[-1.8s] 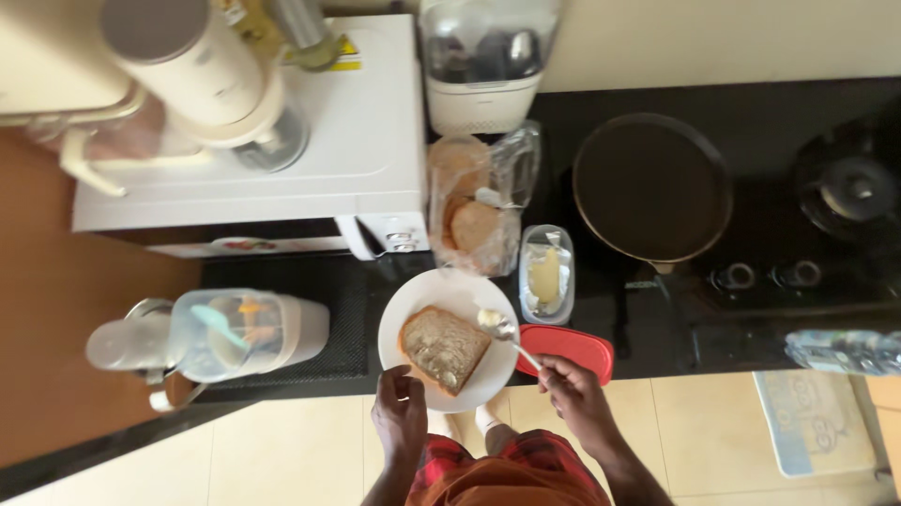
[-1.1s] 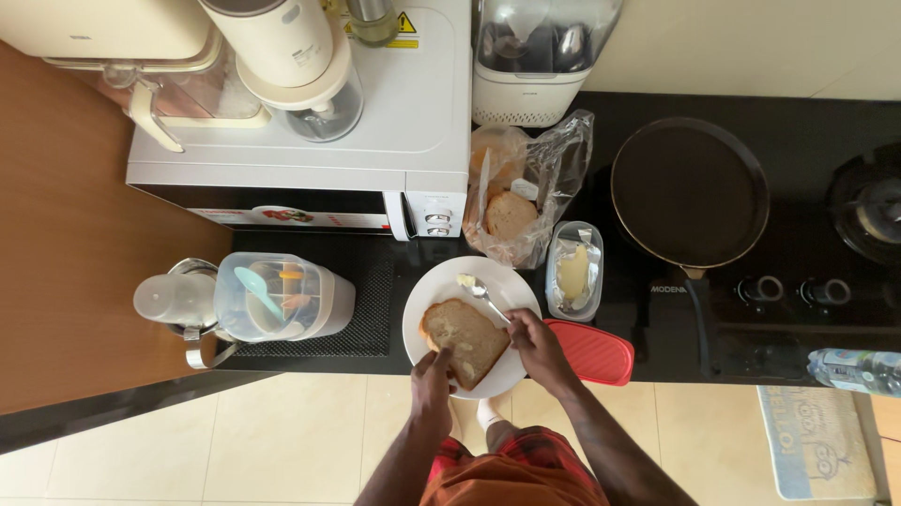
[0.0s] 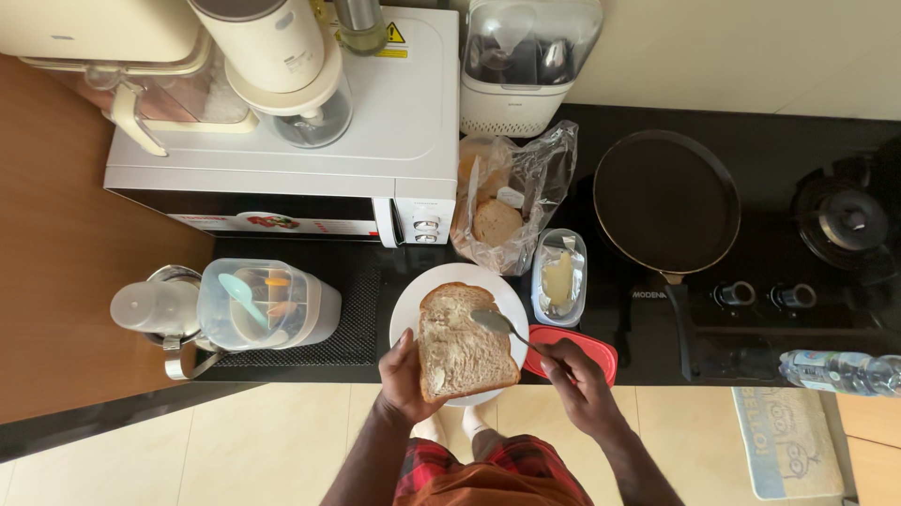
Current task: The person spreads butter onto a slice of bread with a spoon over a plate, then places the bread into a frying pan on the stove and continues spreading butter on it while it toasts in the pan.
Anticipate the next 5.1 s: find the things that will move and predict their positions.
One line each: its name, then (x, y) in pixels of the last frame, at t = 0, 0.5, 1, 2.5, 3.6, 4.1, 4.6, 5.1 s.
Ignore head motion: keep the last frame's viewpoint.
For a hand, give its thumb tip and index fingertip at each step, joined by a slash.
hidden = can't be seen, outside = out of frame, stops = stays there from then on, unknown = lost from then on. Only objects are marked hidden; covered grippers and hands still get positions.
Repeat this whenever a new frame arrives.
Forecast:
metal spoon: (522, 339) (533, 354) (574, 348) (524, 355) (536, 351) (525, 377) (527, 366) (538, 346)
left hand: (405, 332)/(456, 321) (426, 352)/(471, 329) (409, 343)/(460, 316) (458, 325)/(477, 332) (416, 315)/(463, 305) (416, 315)/(462, 303) (419, 319)/(469, 308) (416, 327)/(473, 319)
right hand: (547, 365)/(539, 356) (559, 375)/(554, 369) (592, 374)/(588, 362) (551, 374)/(536, 390) (568, 378)/(565, 372) (562, 406)/(554, 389) (573, 390)/(565, 384) (572, 362)/(561, 380)

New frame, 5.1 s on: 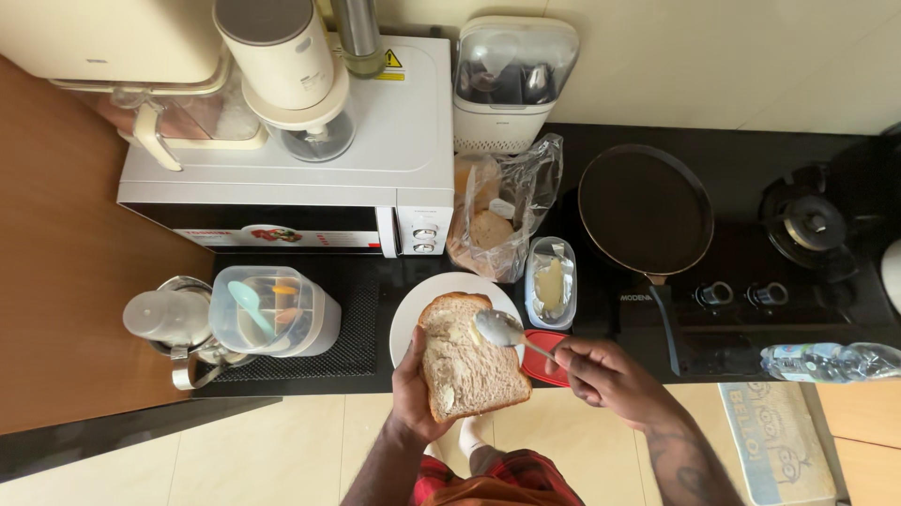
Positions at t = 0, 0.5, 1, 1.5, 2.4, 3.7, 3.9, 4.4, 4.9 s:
buttered bread slice: (470, 358) (472, 357) (472, 354) (461, 346) (491, 364) (637, 251) (644, 229) (643, 222) (638, 219)
metal spoon: (531, 344) (534, 340) (536, 367) (536, 381) (552, 393) (760, 347) (774, 335) (773, 338) (776, 313)
left hand: (415, 330)/(469, 322) (430, 333)/(472, 329) (429, 328)/(473, 325) (416, 323)/(459, 313) (453, 327)/(496, 327) (610, 219)/(630, 218) (620, 201)/(635, 202) (640, 186)/(622, 190) (695, 163)/(662, 135)
right hand: (564, 358)/(554, 376) (573, 365)/(567, 347) (580, 392)/(575, 374) (579, 402)/(570, 383) (590, 423)/(581, 403) (807, 379)/(801, 368) (817, 363)/(812, 360) (817, 366)/(809, 359) (816, 342)/(806, 331)

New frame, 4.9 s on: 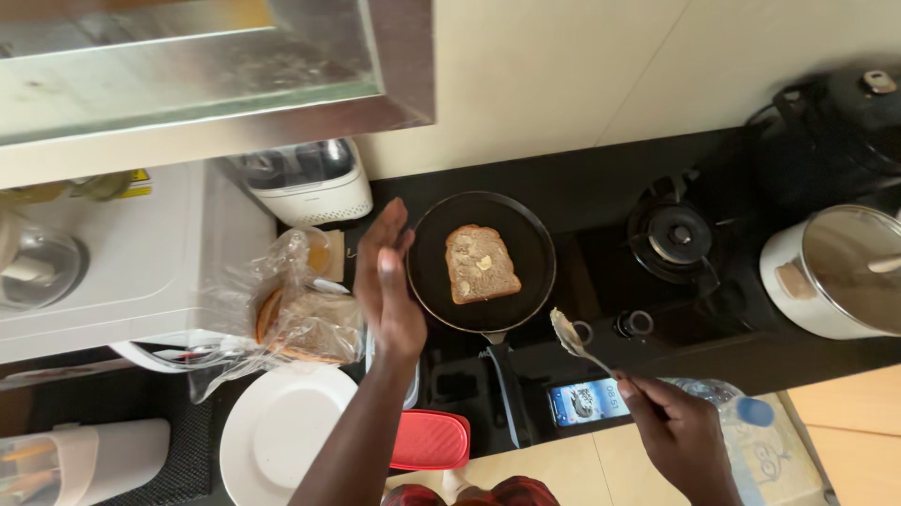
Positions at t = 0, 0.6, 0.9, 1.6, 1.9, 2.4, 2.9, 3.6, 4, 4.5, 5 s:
metal spoon: (590, 357) (516, 344) (471, 353) (313, 463) (304, 465) (319, 468) (314, 466) (317, 466) (309, 463) (304, 470) (318, 468)
left hand: (386, 255)/(388, 209) (387, 485)/(397, 469) (338, 472)/(344, 458) (253, 496)/(257, 474) (243, 488)/(257, 466) (273, 481)/(283, 462) (268, 485)/(280, 463) (270, 483)/(282, 460) (278, 478)/(287, 458) (277, 478)/(287, 461) (283, 495)/(282, 498)
right hand: (625, 387)/(622, 372) (545, 371)/(545, 361) (498, 374)/(497, 362) (337, 476)/(343, 472) (327, 482)/(329, 475) (335, 491)/(344, 480) (327, 487)/(337, 475) (328, 489)/(340, 478) (321, 486)/(332, 477) (319, 495)/(329, 479) (330, 497)/(339, 483)

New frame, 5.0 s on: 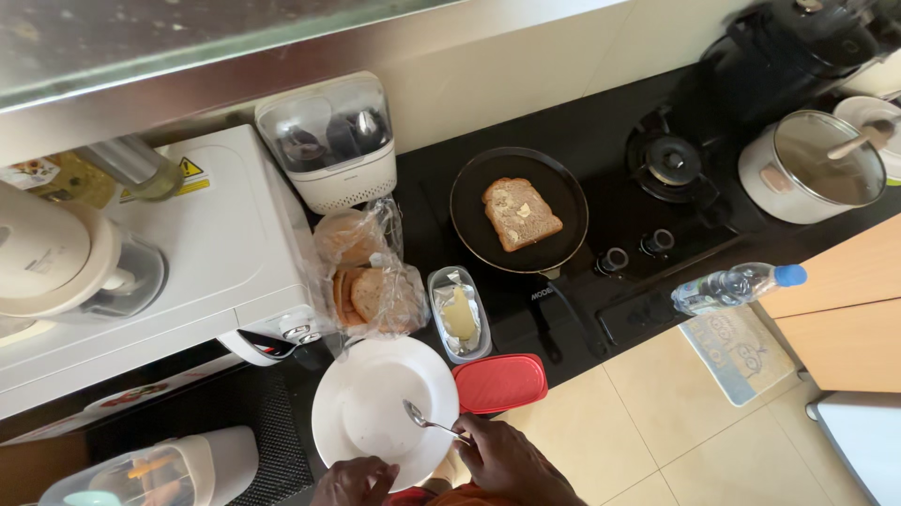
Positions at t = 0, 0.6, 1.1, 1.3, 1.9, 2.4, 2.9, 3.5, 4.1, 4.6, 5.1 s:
metal spoon: (436, 426) (442, 423) (441, 421) (437, 420) (439, 414) (471, 404) (471, 395) (529, 322) (568, 226) (566, 225) (558, 214)
left hand: (391, 469)/(387, 474) (384, 459)/(387, 446) (387, 458)/(386, 443) (385, 458)/(384, 444) (384, 442)/(383, 429) (410, 439)/(415, 424) (411, 452)/(412, 439) (464, 452)/(460, 444) (534, 254)/(522, 247) (534, 260)/(519, 249) (532, 261)/(516, 249)
right hand: (458, 447)/(460, 434) (464, 445)/(466, 427) (460, 444)/(465, 430) (459, 445)/(463, 433) (461, 437)/(467, 425) (494, 419)/(498, 411) (496, 411)/(498, 402) (554, 346)/(551, 338) (590, 239)/(579, 232) (596, 236)/(582, 232) (581, 221)/(570, 216)

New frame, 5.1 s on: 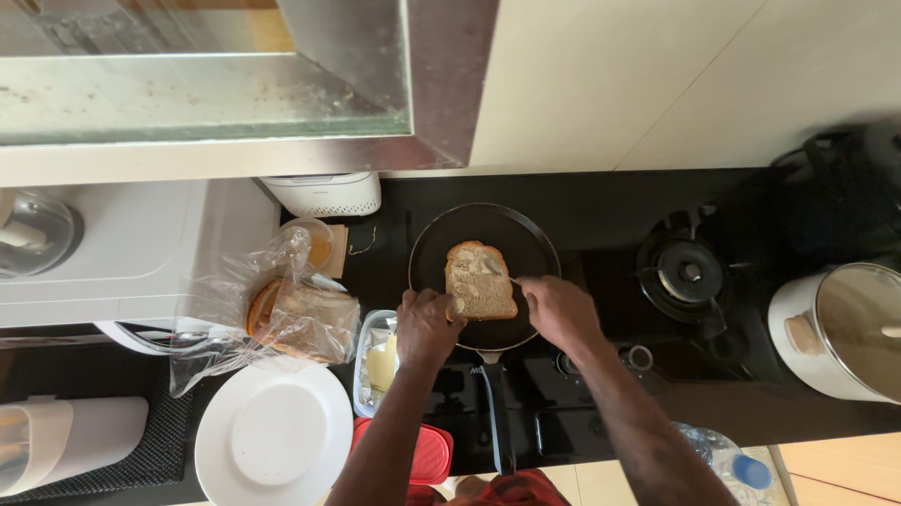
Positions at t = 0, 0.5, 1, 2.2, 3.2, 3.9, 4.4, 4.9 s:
metal spoon: (507, 278) (512, 274) (510, 261) (511, 271) (510, 280) (514, 297) (514, 288) (505, 283)
right hand: (527, 294)/(520, 285) (539, 288)/(530, 288) (536, 275)/(527, 267) (541, 278)/(528, 278) (540, 287)/(526, 284) (545, 301)/(532, 299) (543, 293)/(529, 291) (535, 291)/(521, 287)

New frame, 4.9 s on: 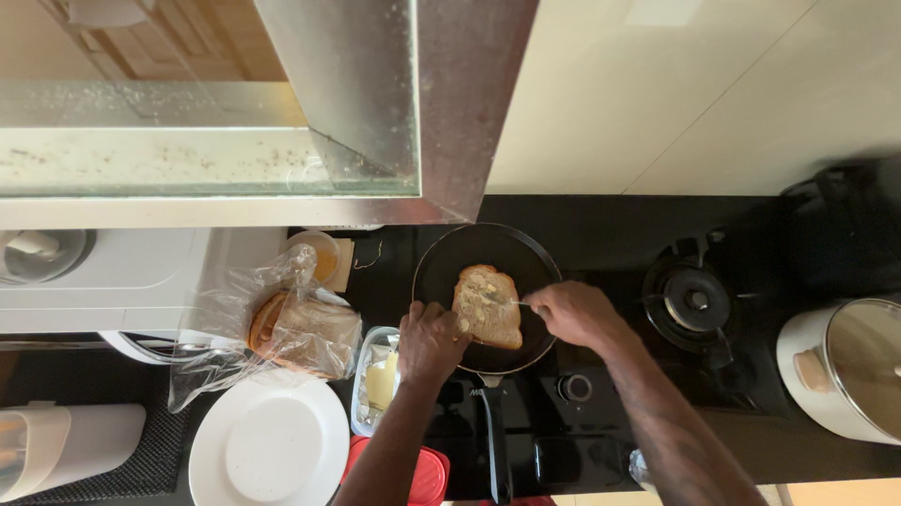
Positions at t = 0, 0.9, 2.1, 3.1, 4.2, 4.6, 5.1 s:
metal spoon: (512, 302) (516, 281) (511, 289) (522, 290) (518, 320) (512, 297) (513, 299)
right hand: (542, 312)/(528, 307) (545, 287)/(533, 284) (541, 296)/(527, 290) (552, 294)/(539, 291) (548, 319)/(533, 321) (542, 300)/(525, 296) (542, 301)/(528, 299)

